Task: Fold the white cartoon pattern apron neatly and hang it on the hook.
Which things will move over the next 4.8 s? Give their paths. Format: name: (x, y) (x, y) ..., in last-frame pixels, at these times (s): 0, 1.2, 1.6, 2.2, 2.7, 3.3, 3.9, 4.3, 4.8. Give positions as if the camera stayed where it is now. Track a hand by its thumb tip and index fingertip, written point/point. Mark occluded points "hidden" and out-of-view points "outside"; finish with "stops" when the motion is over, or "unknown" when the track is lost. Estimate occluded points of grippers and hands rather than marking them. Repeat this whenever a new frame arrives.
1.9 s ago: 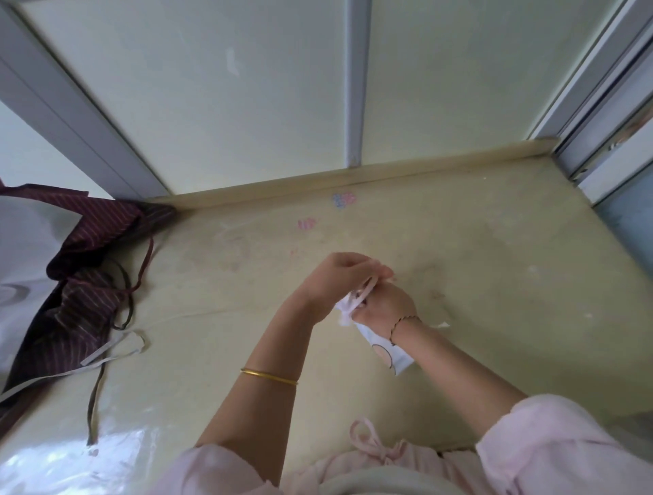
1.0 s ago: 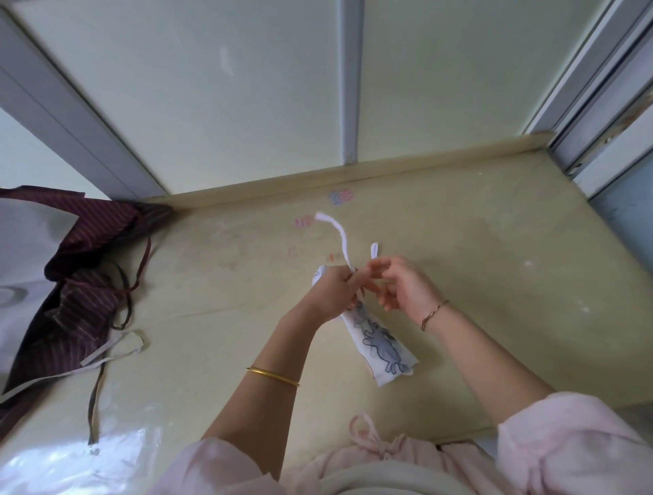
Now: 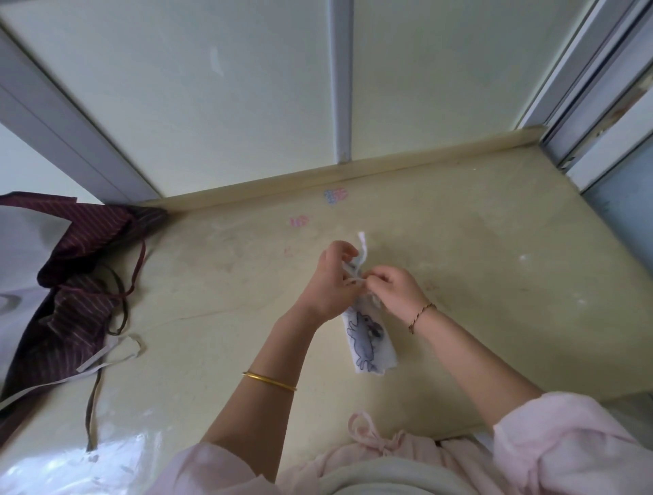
white cartoon pattern apron: (364, 322) (346, 301) (346, 297) (341, 300) (346, 313) (342, 309) (359, 292) (340, 309) (332, 301)
left hand: (357, 284)/(356, 257) (352, 277)/(346, 276) (320, 263)/(317, 282) (350, 262)/(369, 260) (356, 257)/(365, 277) (342, 261)/(343, 256) (363, 266)/(355, 264) (349, 275)/(339, 280) (314, 270)/(306, 275)
right hand: (366, 281)/(367, 291) (371, 278)/(376, 288) (375, 275)/(381, 283) (378, 272)/(381, 271) (376, 274)/(361, 261) (356, 283)/(357, 281) (364, 268)/(370, 272) (366, 273)/(370, 283) (372, 278)/(385, 293)

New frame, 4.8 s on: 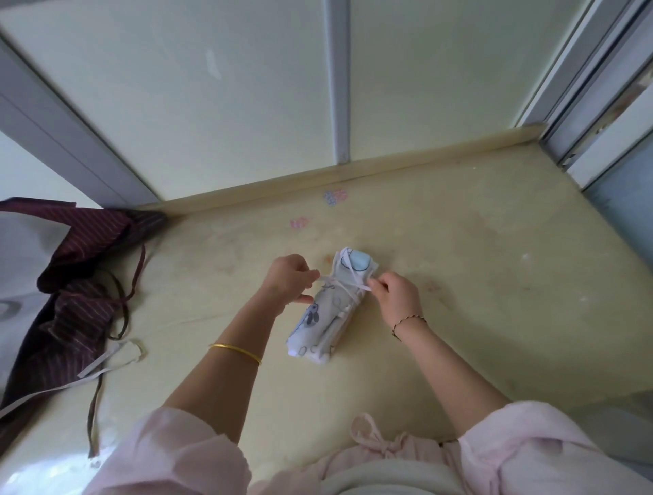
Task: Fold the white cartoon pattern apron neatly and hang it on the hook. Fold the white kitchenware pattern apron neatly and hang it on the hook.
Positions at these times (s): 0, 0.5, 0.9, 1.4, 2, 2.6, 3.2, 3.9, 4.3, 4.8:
white cartoon pattern apron: (334, 304) (295, 202) outside outside outside outside hidden hidden hidden hidden
white kitchenware pattern apron: (18, 281) (18, 281) (18, 281) (18, 281) (18, 281) (18, 281) outside outside outside outside
left hand: (315, 273)/(308, 278) (285, 155)/(280, 163) outside unknown
right hand: (374, 280)/(386, 295) (294, 189)/(297, 186) outside unknown

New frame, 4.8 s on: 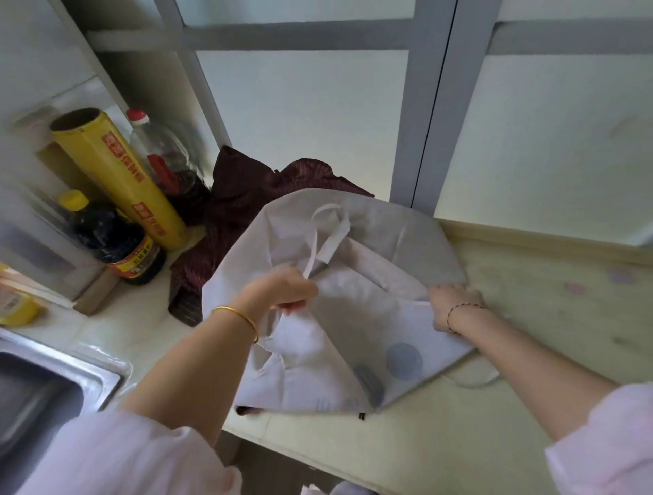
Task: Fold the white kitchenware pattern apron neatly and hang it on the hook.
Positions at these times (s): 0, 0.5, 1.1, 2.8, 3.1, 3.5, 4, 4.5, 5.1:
white kitchenware pattern apron: (337, 301) (335, 310) (485, 470) hidden outside outside (624, 400) (634, 398) outside
left hand: (307, 296)/(300, 306) (269, 397)/(252, 371) outside/(368, 479) unknown
right hand: (441, 313)/(433, 289) (421, 320)/(422, 306) outside outside outside outside (637, 366)/(620, 358) outside outside

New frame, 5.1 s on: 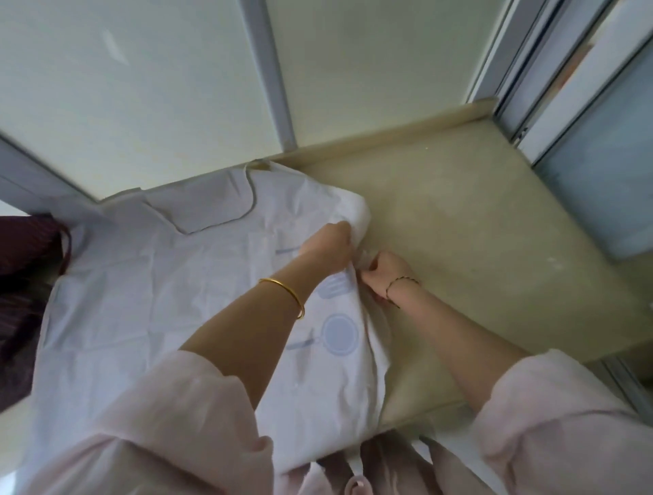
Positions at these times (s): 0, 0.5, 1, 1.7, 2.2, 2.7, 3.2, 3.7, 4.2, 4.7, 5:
white kitchenware pattern apron: (209, 306) (266, 275) (287, 286) (302, 299) (285, 290) (281, 298) (285, 308) (298, 339) (305, 347) (293, 384) (283, 376)
left hand: (347, 239)/(345, 243) (357, 228)/(345, 228) (373, 278)/(362, 237) (207, 255)/(218, 229) (250, 234)/(239, 205) (246, 253)/(232, 230) (233, 261)/(225, 237) (375, 413)/(363, 390) (386, 484)/(381, 440) (298, 470)/(305, 423) (153, 438)/(168, 418)
right hand: (360, 266)/(370, 279) (452, 189)/(454, 178) (439, 228)/(432, 212) (288, 213)/(286, 192) (351, 129)/(338, 127) (287, 247)/(284, 236) (289, 308)/(283, 286) (433, 421)/(429, 414) (437, 419)/(439, 432) (438, 398)/(441, 414) (414, 340)/(409, 346)

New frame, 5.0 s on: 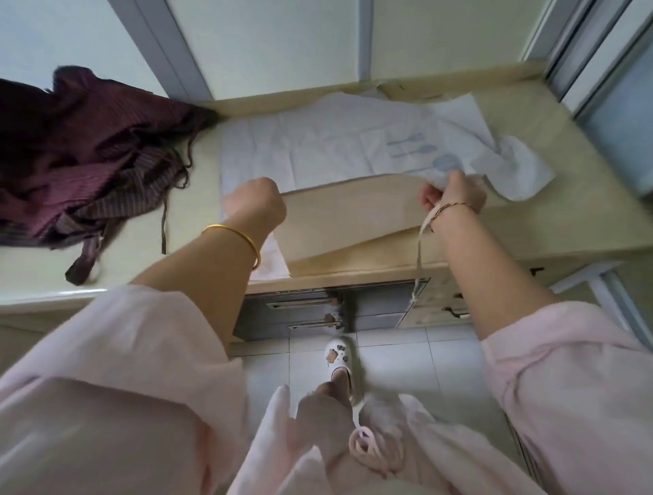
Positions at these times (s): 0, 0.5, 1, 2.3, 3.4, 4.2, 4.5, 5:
white kitchenware pattern apron: (347, 184) (334, 155) (331, 146) (322, 205) (312, 206) (318, 195) (313, 191) (324, 180)
left hand: (257, 204)/(264, 202) (258, 119)/(259, 121) (291, 128)/(296, 122) (269, 159)/(276, 154) (239, 152)/(239, 146) (257, 141)/(262, 135) (253, 135)/(259, 133) (327, 132)/(336, 129)
right hand: (445, 180)/(441, 180) (384, 94)/(379, 97) (348, 95)/(343, 103) (342, 151)/(339, 146) (318, 135)/(316, 135) (333, 125)/(337, 127) (326, 125)/(330, 130) (358, 133)/(352, 127)

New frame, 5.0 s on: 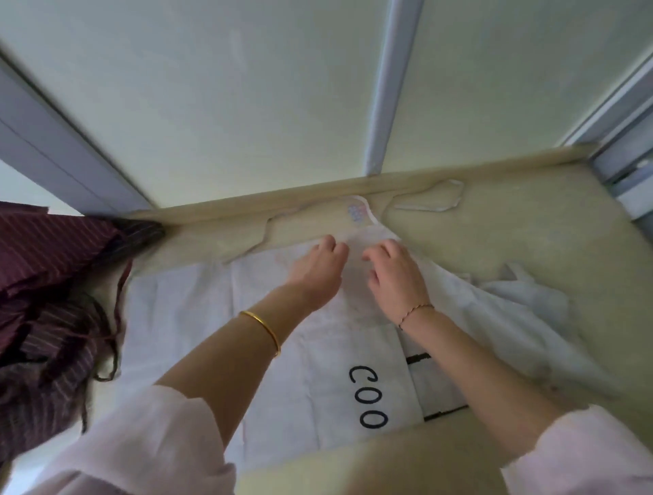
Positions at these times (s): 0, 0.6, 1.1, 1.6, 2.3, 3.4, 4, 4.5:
white kitchenware pattern apron: (332, 342) (335, 327) (387, 348) (373, 347) (370, 339) (397, 342) (389, 340) (379, 335)
left hand: (329, 265)/(339, 254) (504, 298)/(504, 296) (513, 306)/(519, 307) (502, 293)/(477, 292) (518, 300)/(495, 293) (506, 304)/(494, 288) (512, 298)/(493, 289) (482, 289)/(480, 281)
right hand: (373, 268)/(363, 255) (568, 293)/(562, 289) (568, 286)/(574, 293) (552, 376)/(544, 350) outside (589, 333)/(616, 349) (625, 328)/(622, 325) (576, 316)/(575, 313)

